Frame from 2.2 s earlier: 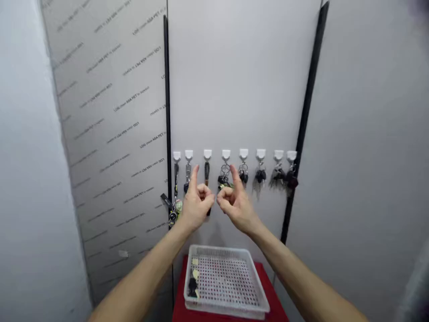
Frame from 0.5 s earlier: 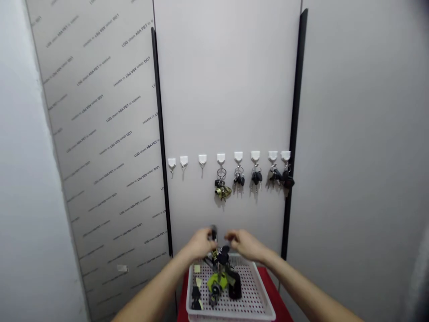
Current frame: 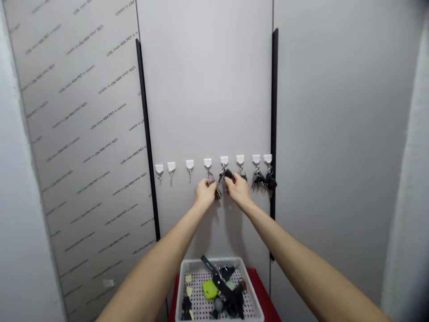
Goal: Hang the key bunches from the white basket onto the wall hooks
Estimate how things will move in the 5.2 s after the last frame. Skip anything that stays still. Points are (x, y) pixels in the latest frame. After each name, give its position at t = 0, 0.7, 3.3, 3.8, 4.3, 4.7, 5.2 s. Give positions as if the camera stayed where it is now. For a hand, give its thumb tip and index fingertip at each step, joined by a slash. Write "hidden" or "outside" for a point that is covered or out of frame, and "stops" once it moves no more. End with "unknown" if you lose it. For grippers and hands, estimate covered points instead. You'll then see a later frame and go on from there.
dark key bunch with oval fob: (270, 182) (270, 182) (270, 182) (285, 150) (234, 276) hidden hidden
left hand: (214, 183)/(214, 183) (231, 204)/(229, 197) unknown
right hand: (226, 176)/(225, 178) (245, 191)/(243, 185) (243, 202)/(240, 198) (279, 154)/(280, 154) (226, 258)/(230, 273) (228, 198)/(226, 222) (215, 228)/(215, 254)

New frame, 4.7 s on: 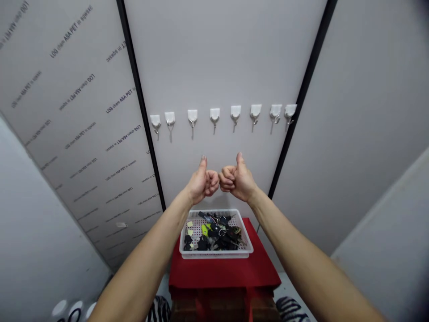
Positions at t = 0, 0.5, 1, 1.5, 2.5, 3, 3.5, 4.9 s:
lanyard key bunch with lime-green charm: (205, 230) (205, 230) (206, 227) (196, 217) (207, 205) (216, 230) (214, 232) (177, 196)
left hand: (204, 157)/(213, 183) (202, 189)/(210, 212) (205, 235)/(209, 223) (190, 221)/(193, 212) (194, 208)/(189, 198) (215, 217)/(218, 217) (220, 225)/(223, 223) (172, 164)/(174, 165)
right hand: (239, 153)/(234, 178) (219, 184)/(218, 207) (216, 226)/(214, 228) (219, 223)/(217, 226) (228, 193)/(226, 198) (217, 202)/(213, 205) (214, 213)/(212, 206) (160, 150)/(164, 153)

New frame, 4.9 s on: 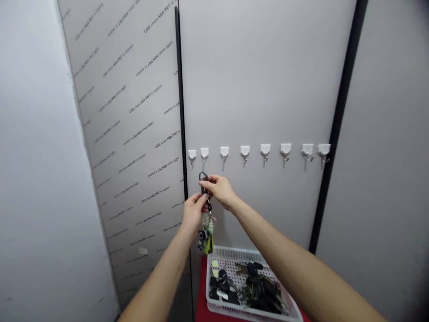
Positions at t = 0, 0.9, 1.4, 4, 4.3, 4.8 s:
lanyard key bunch with lime-green charm: (206, 228) (191, 213) stops
left hand: (209, 196)/(209, 197) (207, 216)/(205, 207) (237, 295)/(237, 284) unknown
right hand: (200, 183)/(202, 185) (221, 209)/(219, 210) (259, 294)/(250, 282) (270, 288)/(264, 282) (270, 291)/(263, 282) (272, 311)/(269, 296)

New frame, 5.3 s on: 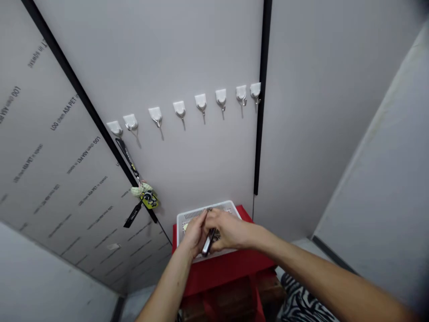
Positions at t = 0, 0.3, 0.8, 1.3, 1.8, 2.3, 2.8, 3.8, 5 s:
black keys on silver clip: hidden hidden hidden hidden hidden hidden (208, 233) (208, 217) (200, 205)
black car fob with leather strap: (208, 241) (202, 226) (188, 214) (147, 167) stops
left hand: (209, 212)/(216, 216) (204, 212)/(207, 213) (188, 203)/(190, 202) (137, 154)/(145, 153) (138, 151)/(144, 158) (161, 194)/(160, 181) (197, 241)/(202, 230) (194, 227)/(196, 218) (198, 209)/(197, 204)
right hand: (212, 247)/(207, 236) (211, 235)/(204, 229) (178, 186)/(175, 191) (119, 135)/(126, 136) (122, 135)/(130, 140) (173, 177)/(173, 176) (219, 237)/(214, 231) (207, 209)/(208, 210) (200, 200)/(198, 200)

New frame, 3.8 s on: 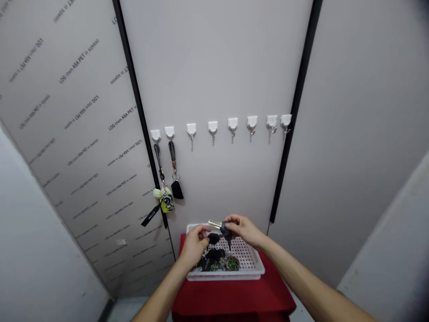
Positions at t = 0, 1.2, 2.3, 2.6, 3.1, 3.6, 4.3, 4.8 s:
black keys on silver clip: (220, 233) (215, 220) (203, 192) (205, 193) (206, 197) (198, 184) (194, 165) (194, 165)
left hand: (208, 240)/(211, 231) (218, 222)/(216, 218) (193, 193)/(193, 188) (193, 194)/(188, 185) (201, 210)/(208, 198) (192, 158)/(193, 158) (194, 200)/(196, 191) (203, 265)/(205, 257)
right hand: (225, 225)/(224, 225) (220, 214)/(217, 213) (203, 183)/(200, 182) (208, 186)/(205, 183) (208, 190)/(208, 186) (194, 167)/(192, 171) (208, 191)/(206, 186) (227, 262)/(225, 252)

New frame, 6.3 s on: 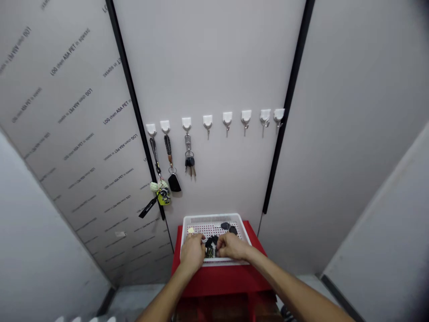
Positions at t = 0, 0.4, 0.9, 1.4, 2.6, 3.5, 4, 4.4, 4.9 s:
key bunch with green-gold wheel charm: (222, 248) (226, 240) (222, 212) (212, 151) (209, 155) stops
small bunch of black-headed keys: hidden hidden (202, 251) (202, 251) (211, 243) (211, 229) (222, 218) (231, 145) (227, 140)
left hand: (200, 244)/(204, 238) (204, 235)/(208, 228) (218, 196)/(219, 197) (207, 134)/(208, 136) (208, 253)/(209, 245) (209, 225)/(207, 218) (208, 212)/(209, 207) (230, 158)/(234, 146) (223, 158)/(228, 146)
right hand: (222, 252)/(218, 252) (225, 223)/(220, 222) (222, 192)/(219, 188) (214, 131)/(212, 130) (218, 248)/(209, 240) (213, 230)/(209, 227) (221, 209)/(223, 212) (233, 141)/(234, 143) (233, 137)/(230, 136)

